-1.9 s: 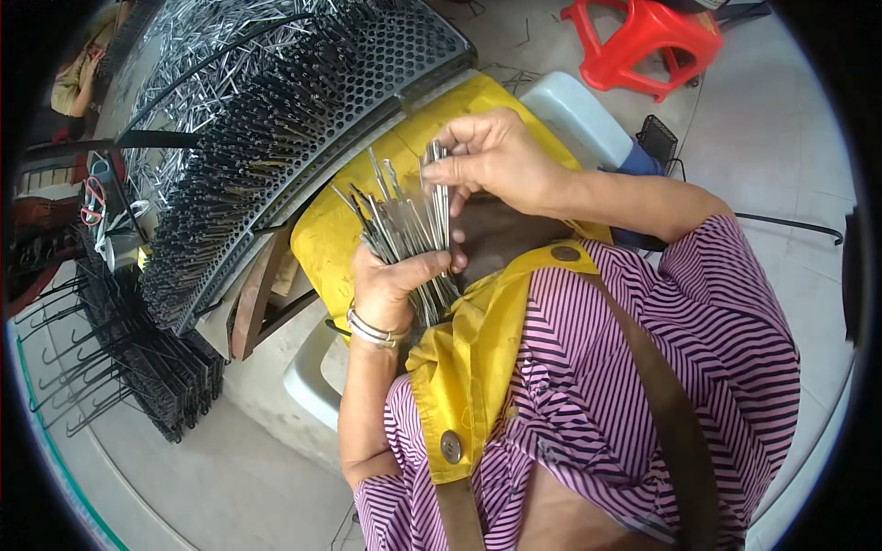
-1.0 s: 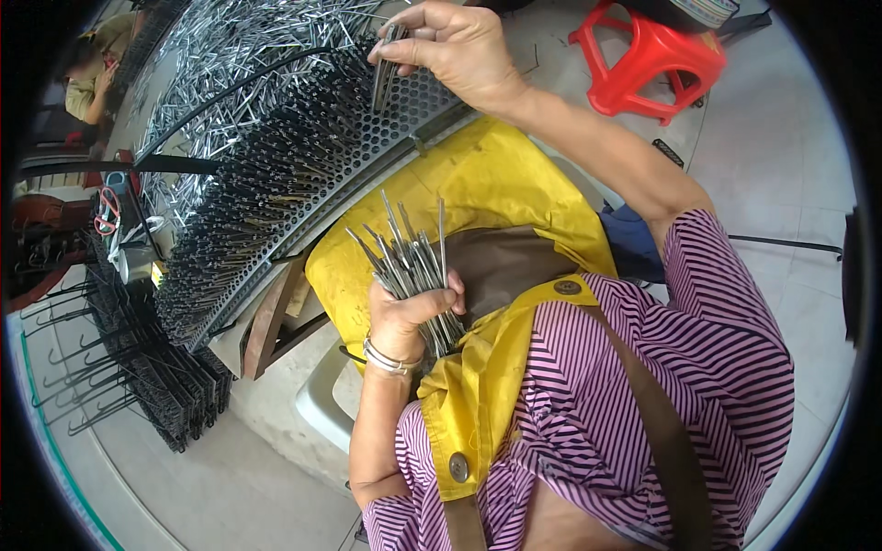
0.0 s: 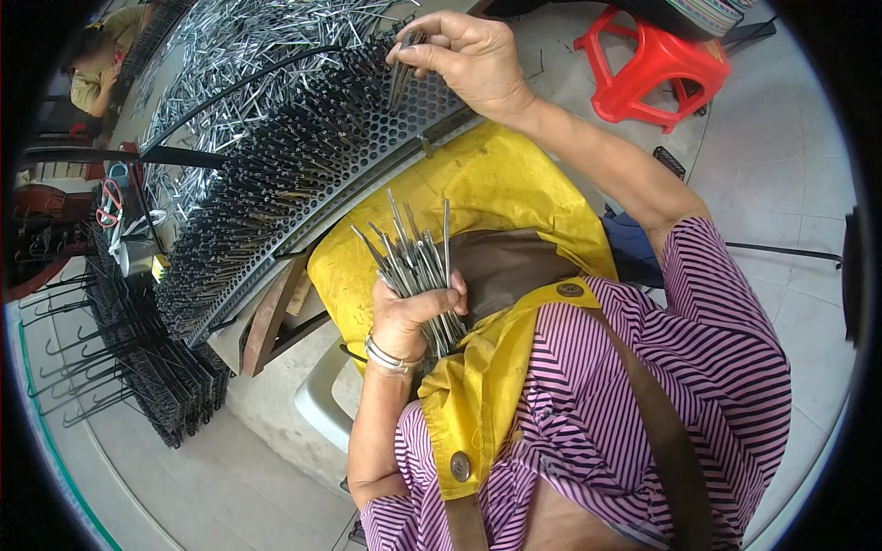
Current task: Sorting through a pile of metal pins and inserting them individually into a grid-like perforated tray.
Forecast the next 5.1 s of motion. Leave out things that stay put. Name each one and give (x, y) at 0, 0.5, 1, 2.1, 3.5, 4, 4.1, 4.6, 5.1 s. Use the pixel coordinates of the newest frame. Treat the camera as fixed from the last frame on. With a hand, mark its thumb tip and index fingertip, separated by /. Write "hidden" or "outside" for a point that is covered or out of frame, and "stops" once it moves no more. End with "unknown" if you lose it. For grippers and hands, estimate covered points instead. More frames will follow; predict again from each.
left hand: (454, 300)/(452, 278) (456, 300)/(454, 279) (457, 301)/(455, 279) (454, 299)/(451, 279) (443, 304)/(434, 262) stops
right hand: (399, 58)/(397, 47) (408, 70)/(399, 58) (405, 69)/(393, 59) (372, 98)/(381, 91) (355, 81)/(349, 60) (354, 105)/(344, 90) (356, 107)/(339, 93) (378, 111)/(357, 95) (420, 220)/(412, 198)

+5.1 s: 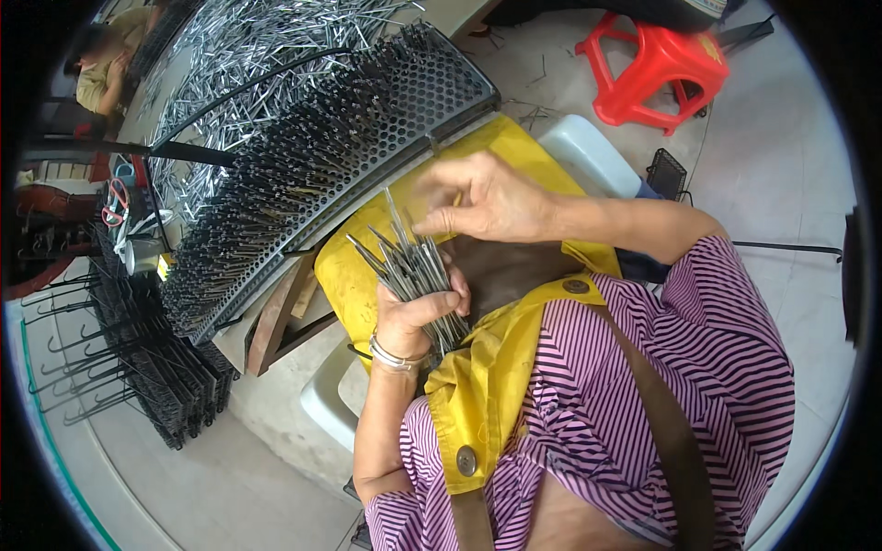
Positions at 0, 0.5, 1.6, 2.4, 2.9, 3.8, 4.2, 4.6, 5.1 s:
small bunch of metal pins: hidden (431, 218) (400, 92) (385, 93) hidden hidden hidden hidden hidden
single metal pin: hidden hidden hidden hidden hidden (418, 192) (389, 110) hidden hidden
left hand: (455, 301)/(446, 258) (463, 296)/(455, 262) (464, 300)/(455, 257) (463, 299)/(453, 255) (462, 300)/(451, 255) (470, 311)/(458, 263) (459, 302)/(450, 257) (453, 297)/(443, 256) (449, 277)/(436, 253)
right hand: (429, 216)/(421, 195) (434, 208)/(426, 201) (395, 79)/(396, 59) (369, 78)/(370, 66) (371, 112)/(372, 100) (412, 135)/(408, 142) (386, 87)/(379, 73) (388, 126)/(382, 112) (425, 258)/(415, 247)

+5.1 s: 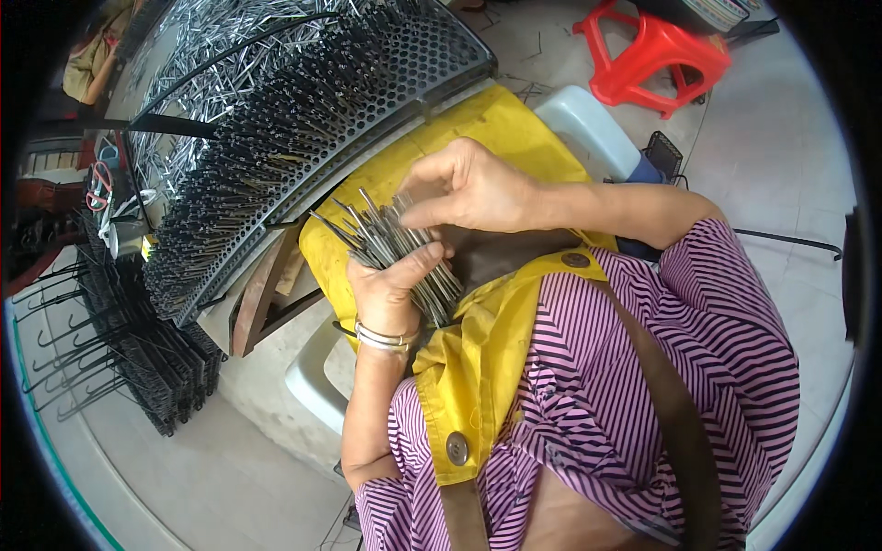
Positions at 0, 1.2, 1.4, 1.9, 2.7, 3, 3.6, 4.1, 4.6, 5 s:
large bundle of metal pins: (400, 253) (404, 245) (404, 245) (404, 247) (401, 255) (409, 245) (414, 236) (427, 221) stops
small bunch of metal pins: hidden (401, 66) (391, 62) (358, 96) hidden hidden hidden hidden hidden hidden
small bunch of metal pins: hidden hidden hidden hidden hidden (450, 227) (462, 61) (387, 2) hidden hidden
left hand: (438, 250)/(424, 225) (434, 252)/(424, 221) (434, 253)/(424, 222) (434, 253)/(425, 223) (436, 254)/(422, 223) (446, 244)/(430, 216) (446, 238)/(439, 214) (468, 224)/(456, 217) (470, 228)/(458, 215) unknown
right hand: (412, 229)/(401, 218) (403, 36)/(403, 34) (394, 33)/(392, 29) (352, 84)/(348, 76) (418, 238)/(407, 225) (433, 224)/(428, 217) (456, 46)/(451, 40) outside (344, 21)/(365, 9) (340, 29)/(360, 19)

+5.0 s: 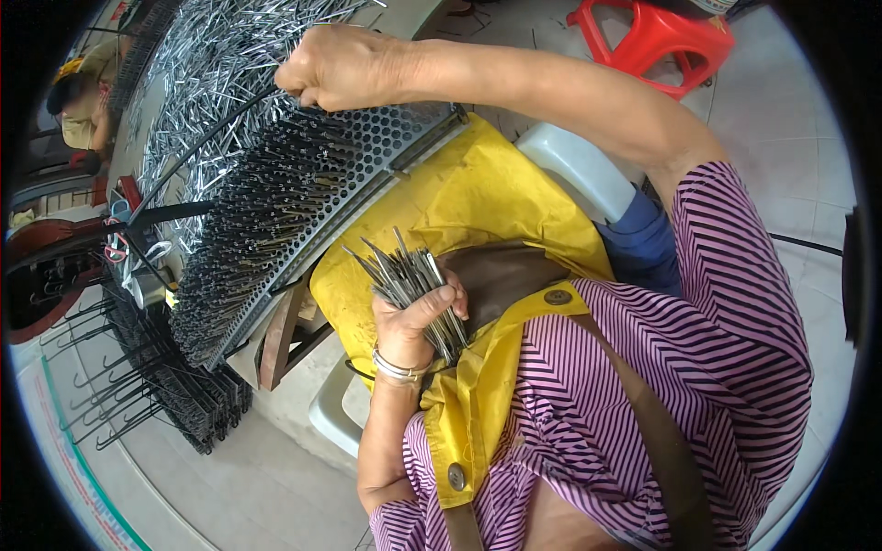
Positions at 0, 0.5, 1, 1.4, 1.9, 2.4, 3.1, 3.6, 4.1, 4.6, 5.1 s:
small bunch of metal pins: hidden hidden hidden (453, 278) (458, 276) (392, 33) hidden hidden hidden hidden hidden
small bunch of metal pins: hidden hidden hidden hidden hidden hidden hidden hidden hidden (451, 296) (444, 279)
right hand: (302, 93)/(318, 81) (318, 85)/(327, 78) (418, 241)/(412, 224) (432, 269)/(428, 263) (441, 262)/(441, 256) (381, 19)/(387, 14) (345, 55)/(341, 56) (323, 50)/(345, 48) (397, 210)/(411, 194) (424, 274)/(423, 263) (432, 275)/(431, 269)

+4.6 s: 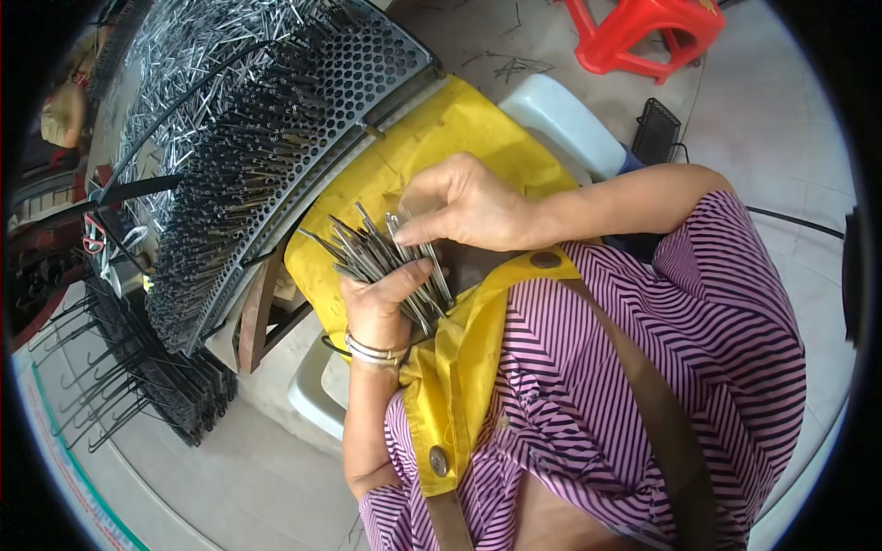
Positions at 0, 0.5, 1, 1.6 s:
small bunch of metal pins: (430, 259) (423, 241) (426, 241) outside
left hand: (427, 268)/(414, 235) (424, 264)/(402, 231) (416, 259)/(390, 226) (415, 260)/(398, 232)
right hand: (400, 236)/(399, 225) (409, 237)/(409, 231) (414, 223)/(414, 220) outside

